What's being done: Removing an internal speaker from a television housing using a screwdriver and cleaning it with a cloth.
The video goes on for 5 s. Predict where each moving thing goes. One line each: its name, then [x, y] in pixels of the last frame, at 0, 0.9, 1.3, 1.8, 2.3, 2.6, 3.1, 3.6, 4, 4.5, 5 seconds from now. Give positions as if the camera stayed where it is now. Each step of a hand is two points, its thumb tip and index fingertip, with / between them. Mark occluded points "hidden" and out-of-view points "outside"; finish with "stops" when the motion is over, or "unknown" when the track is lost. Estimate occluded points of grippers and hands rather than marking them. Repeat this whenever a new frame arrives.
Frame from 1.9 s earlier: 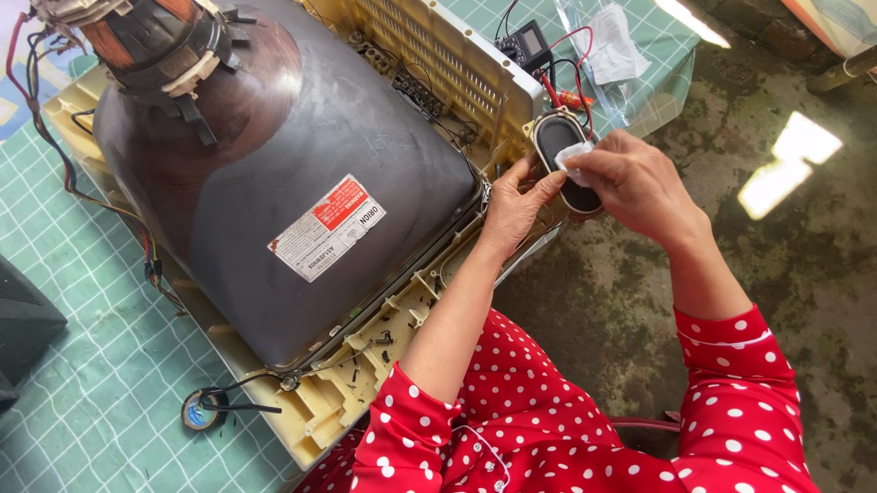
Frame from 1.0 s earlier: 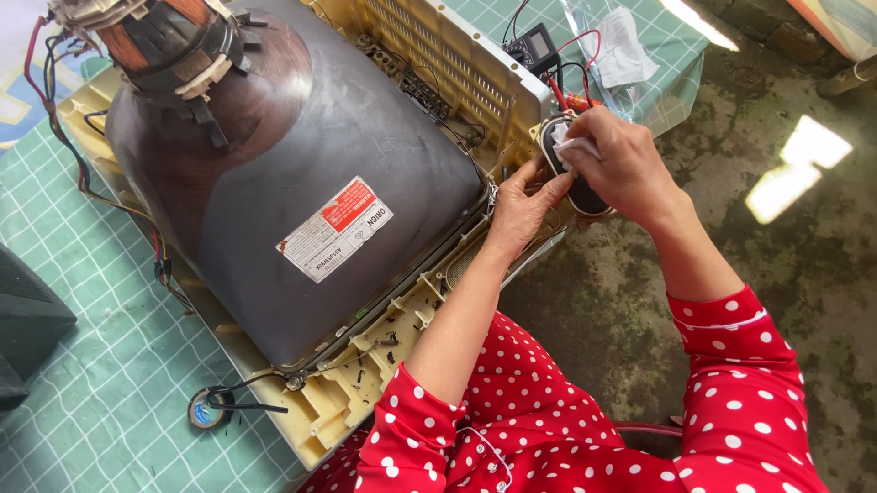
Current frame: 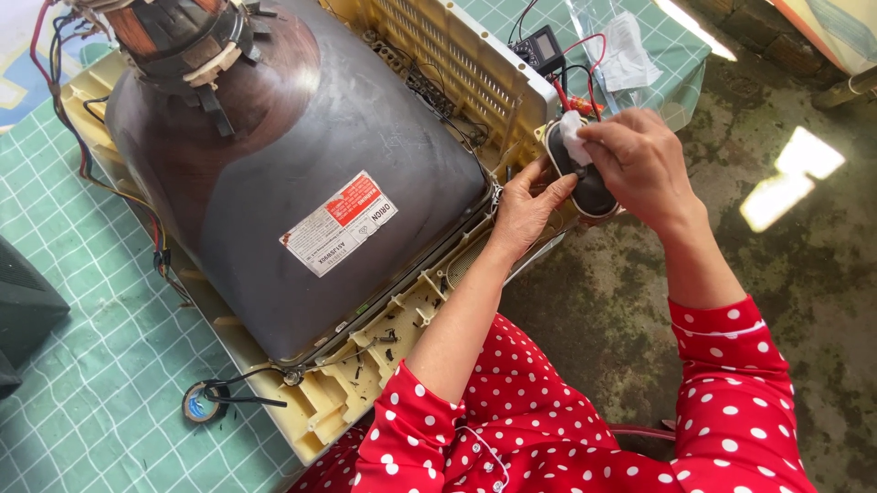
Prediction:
small white cleaning cloth: [574, 137] [553, 129] [554, 153] [575, 124] [605, 184] [583, 193] [586, 171] [581, 159] [552, 141] [570, 159] [575, 144]
right hand: [587, 142]/[584, 133] [564, 139]/[552, 133] [570, 158]/[557, 159] [585, 134]/[574, 127] [619, 194]/[610, 184] [593, 214]/[588, 203] [596, 192]/[595, 179] [588, 179]/[589, 163] [563, 156]/[553, 149] [585, 175]/[580, 167] [582, 162]/[578, 154]

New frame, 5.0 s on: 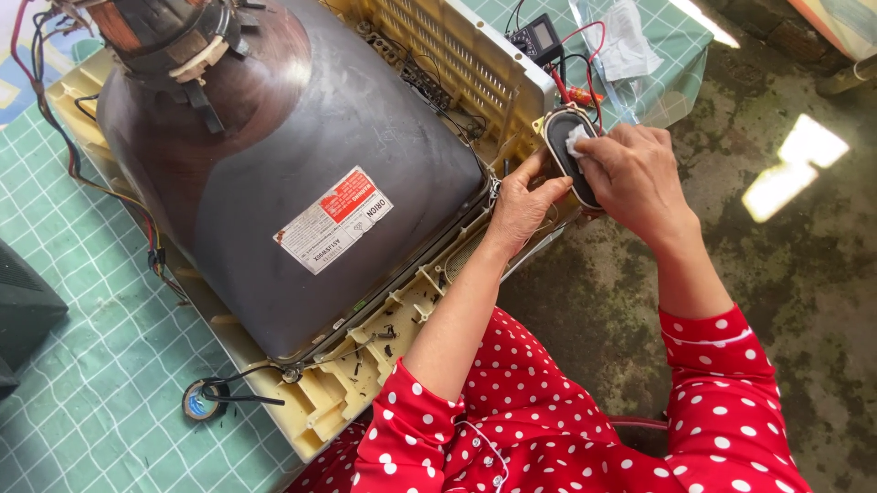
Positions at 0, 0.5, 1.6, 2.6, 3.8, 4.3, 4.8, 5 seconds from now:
small white cleaning cloth: [577, 140] [576, 148] [627, 158] [569, 157] hidden [578, 195] [570, 179] [594, 184]
right hand: [584, 158]/[580, 149] [585, 168]/[582, 157] [643, 171]/[637, 152] [573, 167]/[572, 160] [565, 169]/[572, 160] [582, 193]/[588, 188] [571, 180]/[581, 176] [592, 184]/[599, 178]

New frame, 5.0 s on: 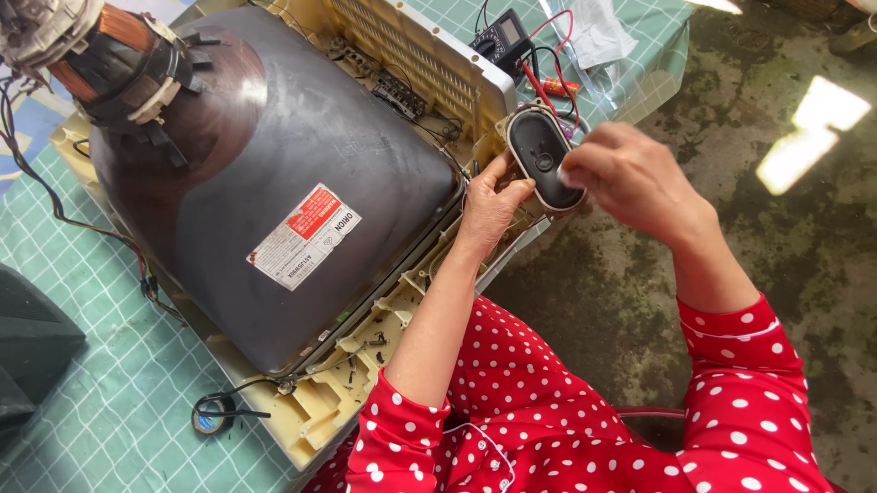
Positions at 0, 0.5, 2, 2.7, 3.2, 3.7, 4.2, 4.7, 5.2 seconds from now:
oval black speaker with metal frame: [545, 159] [545, 160] [547, 162] [541, 157] [545, 158] [553, 166] [515, 218] [462, 222] [462, 219]
small white cleaning cloth: [567, 175] [575, 201] [540, 163] [596, 79] [578, 86] stops
left hand: [532, 185]/[523, 145] [528, 186]/[527, 146] [534, 189]/[526, 150] [529, 178]/[522, 147] [532, 178]/[528, 146] [535, 191]/[532, 152] [495, 219]/[485, 240] [442, 234]/[444, 248] [429, 225]/[413, 204]
right hand: [564, 176]/[570, 170] [584, 202]/[579, 192] [542, 164]/[546, 154] [599, 69]/[601, 64] [622, 113]/[605, 111] [571, 196]/[577, 167] [539, 242]/[540, 205] [494, 229]/[486, 204] [495, 225]/[483, 201]

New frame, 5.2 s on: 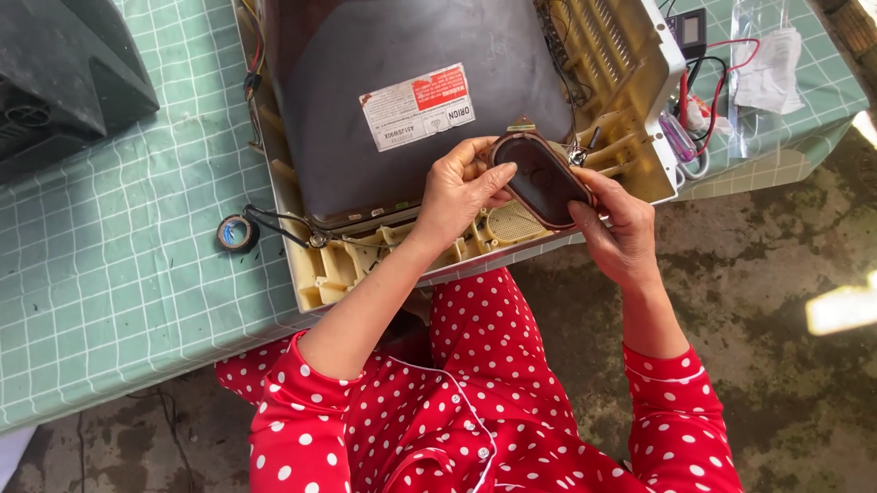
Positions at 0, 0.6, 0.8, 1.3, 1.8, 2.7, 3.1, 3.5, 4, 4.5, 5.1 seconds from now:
oval black speaker with metal frame: [541, 181] [552, 190] [550, 181] [561, 188] [574, 175] [625, 166] [566, 198] [551, 217] [547, 216] [546, 219] [533, 230]
left hand: [510, 170]/[503, 146] [516, 189]/[512, 174] [518, 191]/[514, 177] [535, 190]/[536, 178] [552, 165]/[558, 131] [549, 123]/[572, 116] [527, 127]/[549, 131] [584, 124]/[597, 117] [598, 146]/[610, 110] [564, 156]/[570, 119] [563, 156]/[569, 130]
right hand: [567, 202]/[571, 173] [601, 190]/[579, 154] [581, 202]/[572, 136] [578, 196]/[558, 130] [595, 175]/[579, 121] [630, 189]/[666, 100] [565, 222]/[579, 146] [553, 241]/[560, 174] [545, 227]/[551, 178] [549, 231]/[549, 194] [535, 234]/[545, 209]

